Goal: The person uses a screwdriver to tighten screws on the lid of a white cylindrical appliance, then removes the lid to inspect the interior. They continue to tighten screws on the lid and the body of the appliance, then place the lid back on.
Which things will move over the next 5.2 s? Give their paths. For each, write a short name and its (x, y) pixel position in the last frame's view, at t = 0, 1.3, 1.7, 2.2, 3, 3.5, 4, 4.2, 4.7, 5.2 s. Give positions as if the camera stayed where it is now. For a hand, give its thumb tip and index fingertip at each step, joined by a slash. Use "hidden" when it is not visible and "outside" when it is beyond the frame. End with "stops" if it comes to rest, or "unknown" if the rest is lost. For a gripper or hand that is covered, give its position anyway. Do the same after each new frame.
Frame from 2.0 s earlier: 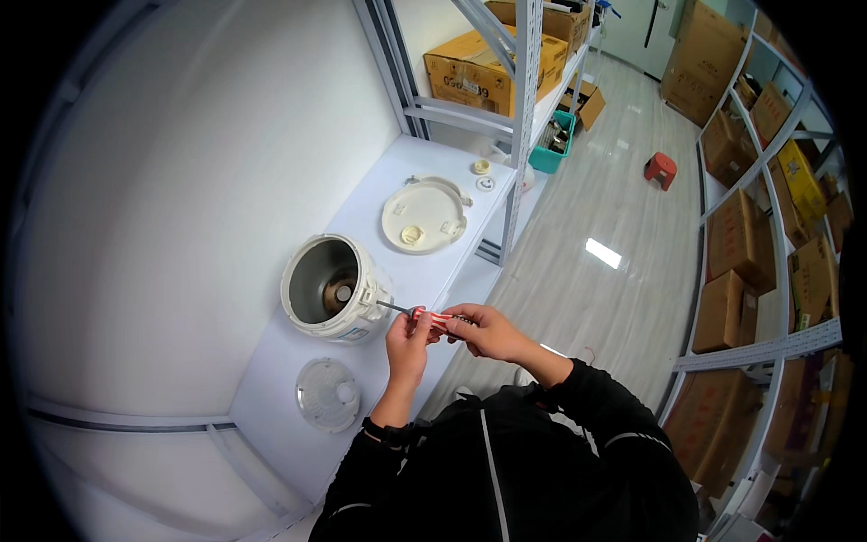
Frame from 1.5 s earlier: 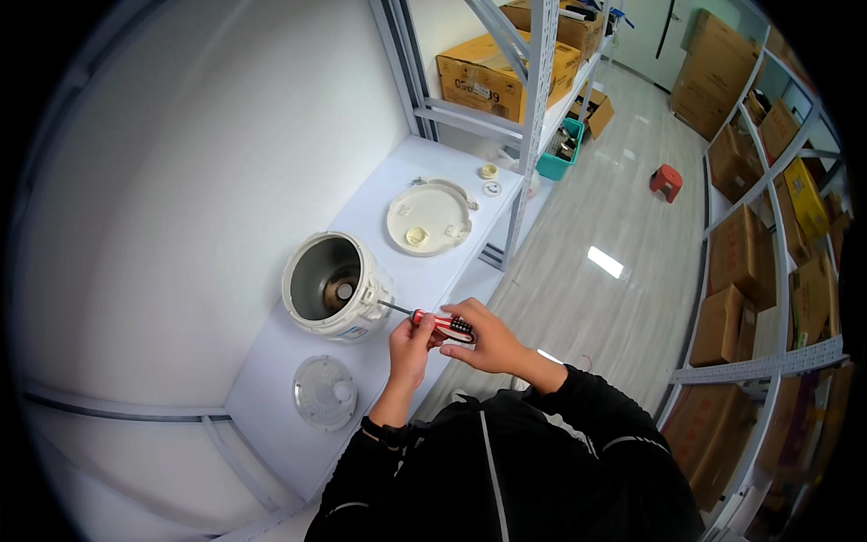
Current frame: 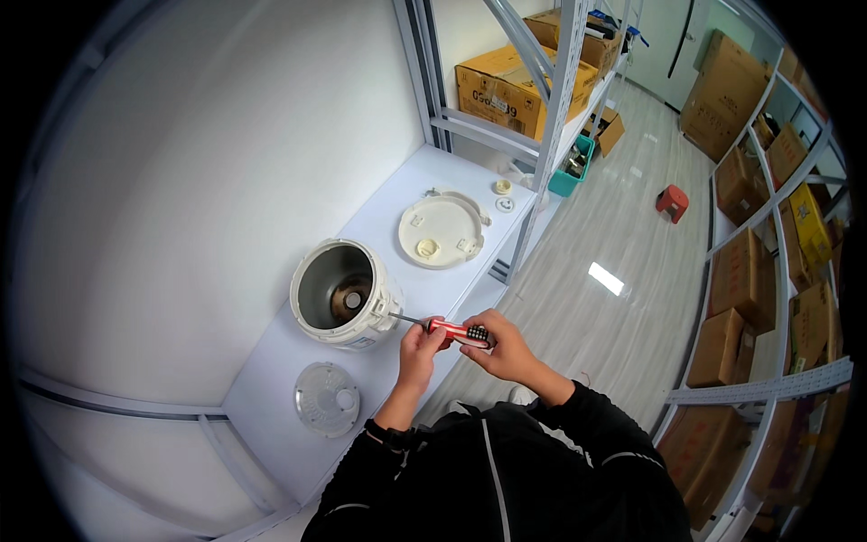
left hand: (441, 328)/(441, 317) (441, 321)/(447, 322) (441, 321)/(447, 323) (438, 324)/(443, 322) (406, 315)/(427, 312) (388, 314)/(414, 313) (386, 316)/(410, 314) (387, 316)/(407, 311) stops

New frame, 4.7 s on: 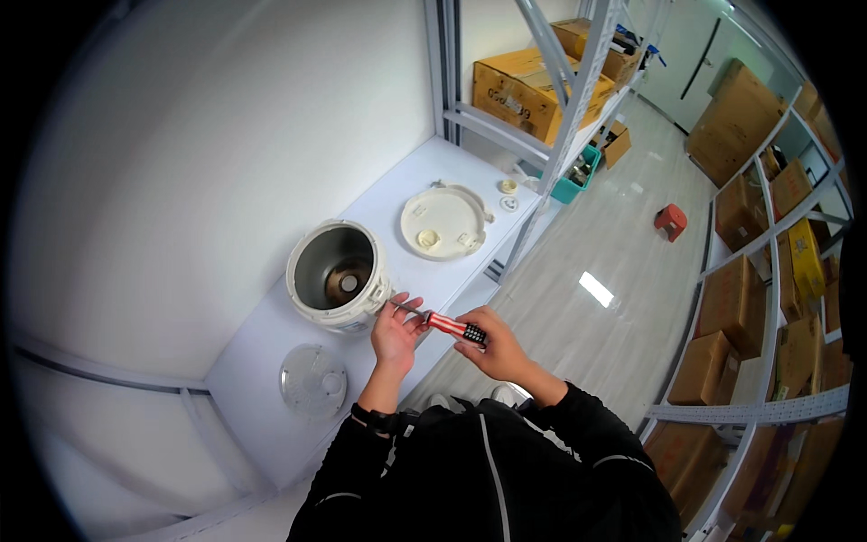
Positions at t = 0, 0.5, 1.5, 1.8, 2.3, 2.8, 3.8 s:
red and white striped screwdriver: (442, 322) (441, 323) (440, 326) (439, 326) (440, 328) (445, 329) (491, 307)
left hand: (386, 301)/(404, 294) (385, 303)/(403, 293) (414, 310)/(416, 310) (411, 311)/(414, 308) (384, 303)/(408, 304) (390, 305)/(410, 301) (430, 292)/(434, 291)
right hand: (458, 347)/(458, 321) (456, 345)/(459, 321) (454, 346)/(456, 321) (453, 344)/(453, 327) (452, 353)/(454, 327) (459, 354)/(460, 329) (507, 327)/(506, 306)

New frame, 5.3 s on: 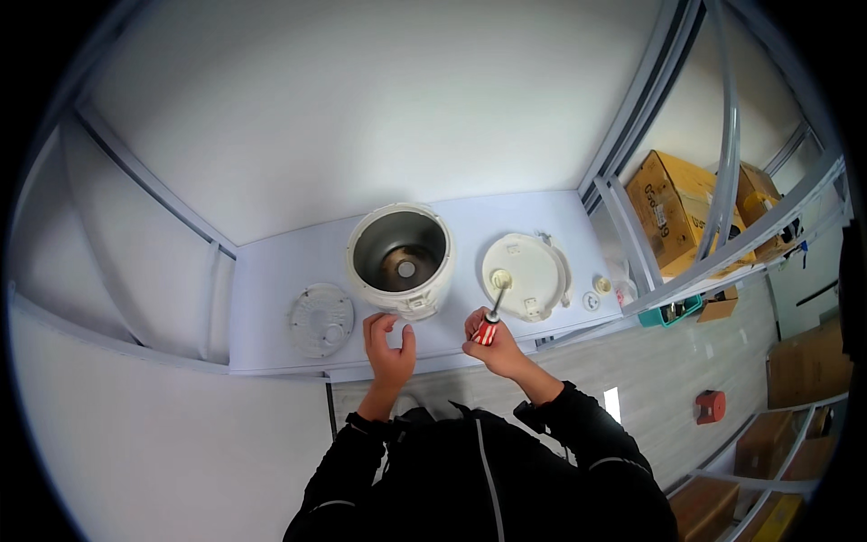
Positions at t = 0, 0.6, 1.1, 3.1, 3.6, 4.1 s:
red and white striped screwdriver: (489, 324) (468, 311) (487, 320) (536, 333) (486, 327) (467, 314)
small white plastic hinge cover: (420, 304) (420, 307) (440, 327) (459, 336) (448, 338) (426, 323)
left hand: (406, 329)/(397, 319) (413, 328)/(403, 318) (425, 339)/(420, 336) (447, 352)/(444, 347) (425, 346)/(422, 339) (404, 332)/(397, 319)
right hand: (464, 348)/(466, 327) (449, 332)/(447, 301) (464, 339)/(463, 314) (515, 347)/(518, 331) (456, 341)/(463, 321) (443, 325)/(453, 315)

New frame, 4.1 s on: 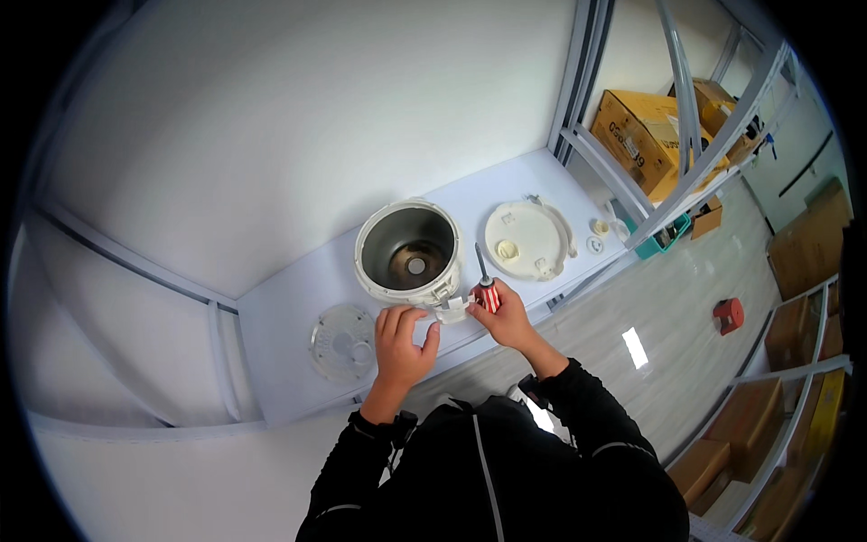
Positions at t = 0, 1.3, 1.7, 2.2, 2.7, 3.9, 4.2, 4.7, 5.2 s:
red and white striped screwdriver: (488, 290) (475, 280) (474, 282) (470, 278) (495, 273) (599, 290) (596, 295) stops
small white plastic hinge cover: (452, 310) (444, 295) stops
left hand: (435, 326)/(424, 314) (446, 306)/(434, 282) (445, 303)/(435, 283) (445, 302)/(433, 282) (445, 301)/(432, 281) (516, 288)/(512, 285) (547, 267)/(549, 263) stops
right hand: (468, 308)/(474, 295) (459, 299)/(461, 287) (457, 298)/(461, 287) (459, 293)/(460, 282) (475, 282)/(481, 275) (585, 303)/(588, 286) (594, 311)/(592, 289) (603, 312)/(599, 289) (605, 320)/(595, 299)

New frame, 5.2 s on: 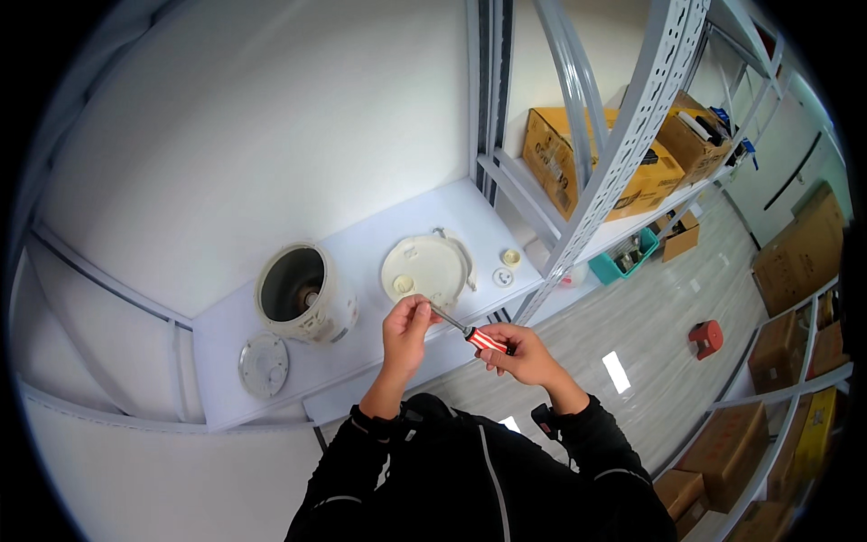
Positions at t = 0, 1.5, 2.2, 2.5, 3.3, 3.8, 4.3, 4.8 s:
red and white striped screwdriver: (478, 337) (372, 365) (358, 369) stops
left hand: (422, 304)/(429, 300) (342, 327)/(353, 328) (340, 330)/(352, 329) (345, 337)/(357, 333) (354, 359)/(365, 347) (359, 364)/(371, 353) (361, 368)/(372, 358) (363, 372)/(373, 357)
right hand: (482, 358)/(475, 335) (382, 389)/(372, 365) (366, 391)/(361, 370) (363, 386)/(367, 369) (374, 388)/(383, 375) (365, 400)/(376, 375) (359, 403)/(367, 378) (358, 400)/(369, 377)

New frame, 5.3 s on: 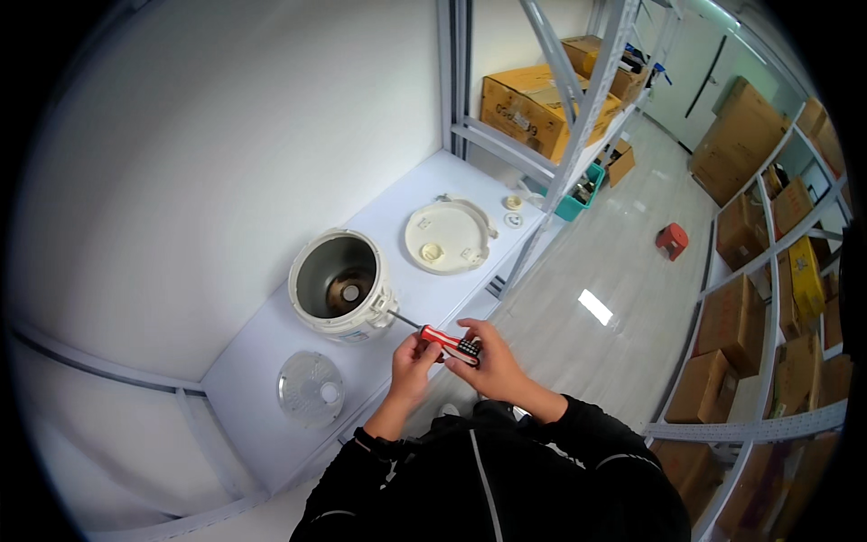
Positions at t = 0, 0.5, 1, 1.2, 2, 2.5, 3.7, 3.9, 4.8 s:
red and white striped screwdriver: (438, 337) (435, 337) (437, 338) (436, 338) (449, 356) (405, 372) (357, 368) (342, 368) (372, 230)
round metal inner lid: (310, 389) (310, 389) (310, 389) (310, 389) (310, 389) (310, 389) (315, 386) (298, 386) (333, 282)
left hand: (434, 343)/(436, 332) (432, 338)/(436, 324) (428, 335)/(431, 320) (429, 337)/(431, 322) (446, 366)/(442, 345) (382, 408)/(370, 391) (299, 393)/(289, 381) (281, 399)/(275, 389) (311, 331)/(302, 322)
right hand: (448, 359)/(456, 331) (452, 343)/(448, 342) (453, 345)/(448, 341) (448, 362)/(450, 336) (452, 380)/(450, 364) (412, 388)/(410, 383) (351, 392)/(352, 384) (338, 391)/(337, 381) (369, 256)/(364, 249)

